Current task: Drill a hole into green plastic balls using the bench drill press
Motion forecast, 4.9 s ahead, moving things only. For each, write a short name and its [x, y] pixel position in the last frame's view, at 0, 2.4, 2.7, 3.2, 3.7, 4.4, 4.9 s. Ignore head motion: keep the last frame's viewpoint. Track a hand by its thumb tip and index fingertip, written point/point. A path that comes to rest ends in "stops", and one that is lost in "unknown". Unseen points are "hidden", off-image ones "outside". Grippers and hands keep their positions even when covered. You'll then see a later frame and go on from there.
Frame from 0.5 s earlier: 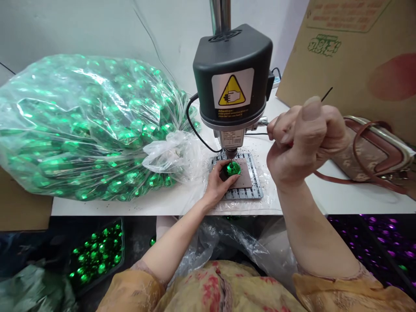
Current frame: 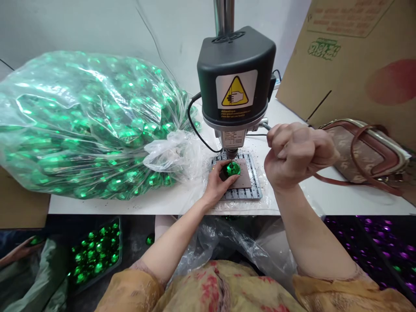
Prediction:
drill press feed lever: [272, 130] [273, 121] [272, 122] [274, 123] stops
shiny green plastic ball: hidden [192, 154] [206, 165] [214, 166] [225, 164] [233, 170] [233, 169]
left hand: [238, 174]/[231, 162] [200, 145]/[197, 141] [203, 159]/[206, 154] [215, 164]/[208, 157] [228, 169]/[219, 160] [238, 178]/[230, 163] [238, 176]/[229, 164]
right hand: [295, 129]/[296, 157] [316, 74]/[297, 115] [318, 74]/[298, 115] [321, 78]/[297, 117] [317, 79]/[295, 118] [319, 80]/[298, 118] [312, 106]/[297, 143]

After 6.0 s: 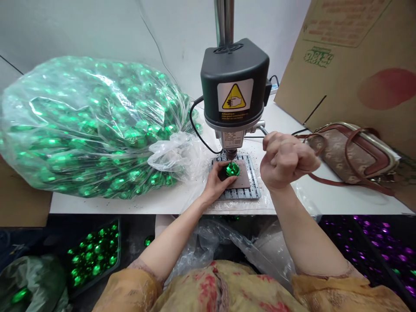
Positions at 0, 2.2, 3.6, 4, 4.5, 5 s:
drill press feed lever: [266, 134] [267, 123] [268, 126] [270, 125] [268, 128] [266, 129]
shiny green plastic ball: hidden hidden [223, 169] [230, 169] stops
right hand: [277, 149]/[283, 166] [302, 94]/[288, 125] [306, 98]/[289, 126] [304, 97]/[288, 127] [306, 111]/[286, 144] [297, 111]/[292, 147]

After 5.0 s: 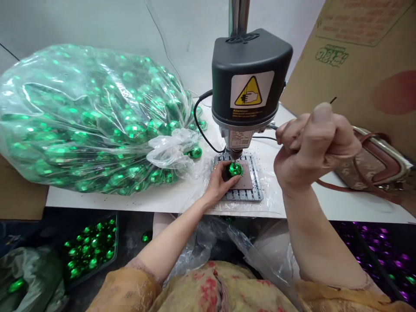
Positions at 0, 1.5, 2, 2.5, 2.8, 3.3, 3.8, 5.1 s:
drill press feed lever: [280, 129] [278, 134] [285, 123] [283, 122] [283, 122] [284, 123] [286, 122] [278, 133]
shiny green plastic ball: [235, 170] [236, 169] [250, 229] hidden hidden hidden hidden hidden
shiny green plastic ball: [196, 153] [196, 153] [196, 153] [196, 153] [197, 151] [225, 165] [231, 167] [236, 171]
left hand: [240, 176]/[232, 163] [240, 175]/[232, 163] [250, 241]/[256, 233] [222, 199]/[230, 197] [208, 156]/[206, 154] [224, 162]/[221, 156] [234, 169]/[228, 158] [239, 177]/[233, 162]
right hand: [320, 110]/[307, 150] [307, 132]/[297, 163] [331, 62]/[318, 111] [339, 69]/[315, 112] [338, 67]/[313, 112] [337, 71]/[313, 113] [338, 73]/[312, 116] [304, 134]/[304, 161]

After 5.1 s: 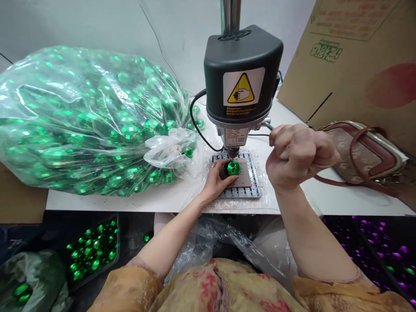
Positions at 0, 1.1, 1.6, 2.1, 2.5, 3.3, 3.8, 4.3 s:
drill press feed lever: [273, 130] [277, 119] [276, 120] [276, 120] [277, 120] [279, 119] [278, 122] [274, 127]
shiny green plastic ball: [233, 169] [237, 196] hidden hidden hidden hidden hidden hidden
shiny green plastic ball: [188, 153] [188, 153] [188, 153] [195, 152] [221, 163] [234, 165] stops
left hand: [237, 175]/[231, 160] [243, 207]/[238, 192] [225, 201]/[229, 198] [206, 150]/[201, 148] [221, 163]/[217, 155] [235, 172]/[227, 158] [239, 175]/[230, 161] [238, 175]/[230, 161]
right hand: [297, 129]/[299, 156] [317, 67]/[308, 112] [325, 70]/[301, 113] [324, 73]/[303, 113] [327, 76]/[303, 114] [324, 80]/[301, 117] [319, 89]/[302, 127] [307, 119]/[298, 151]

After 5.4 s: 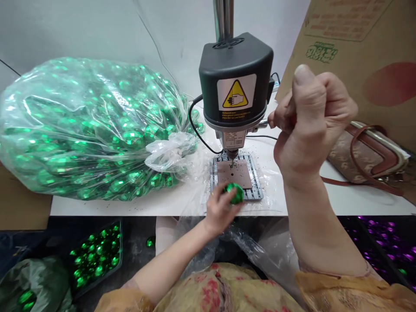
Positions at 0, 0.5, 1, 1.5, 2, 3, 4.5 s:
drill press feed lever: [273, 120] [271, 121] [272, 121] [274, 122] [277, 121] [276, 122] [269, 134]
shiny green plastic ball: hidden hidden [202, 150] [219, 171] [225, 170] [233, 170] [234, 171]
left hand: [243, 204]/[239, 192] [217, 178]/[220, 174] [208, 147]/[205, 143] [215, 164]/[219, 160] [229, 173]/[222, 160] [239, 176]/[231, 163] [240, 176]/[232, 162]
right hand: [301, 69]/[301, 112] [307, 72]/[295, 114] [309, 74]/[295, 113] [312, 77]/[296, 116] [308, 82]/[297, 118] [308, 82]/[297, 119] [297, 137]/[291, 162]

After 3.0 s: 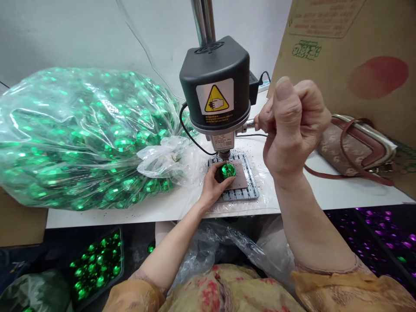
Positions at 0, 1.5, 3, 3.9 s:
drill press feed lever: [259, 123] [256, 135] [254, 123] [257, 123]
shiny green plastic ball: hidden hidden [194, 159] [225, 172]
left hand: [234, 176]/[226, 163] [235, 176]/[227, 163] [203, 157]/[202, 153] [230, 177]/[224, 163]
right hand: [283, 85]/[279, 119] [279, 137]/[279, 161] [285, 76]/[278, 112] [285, 81]/[275, 116]

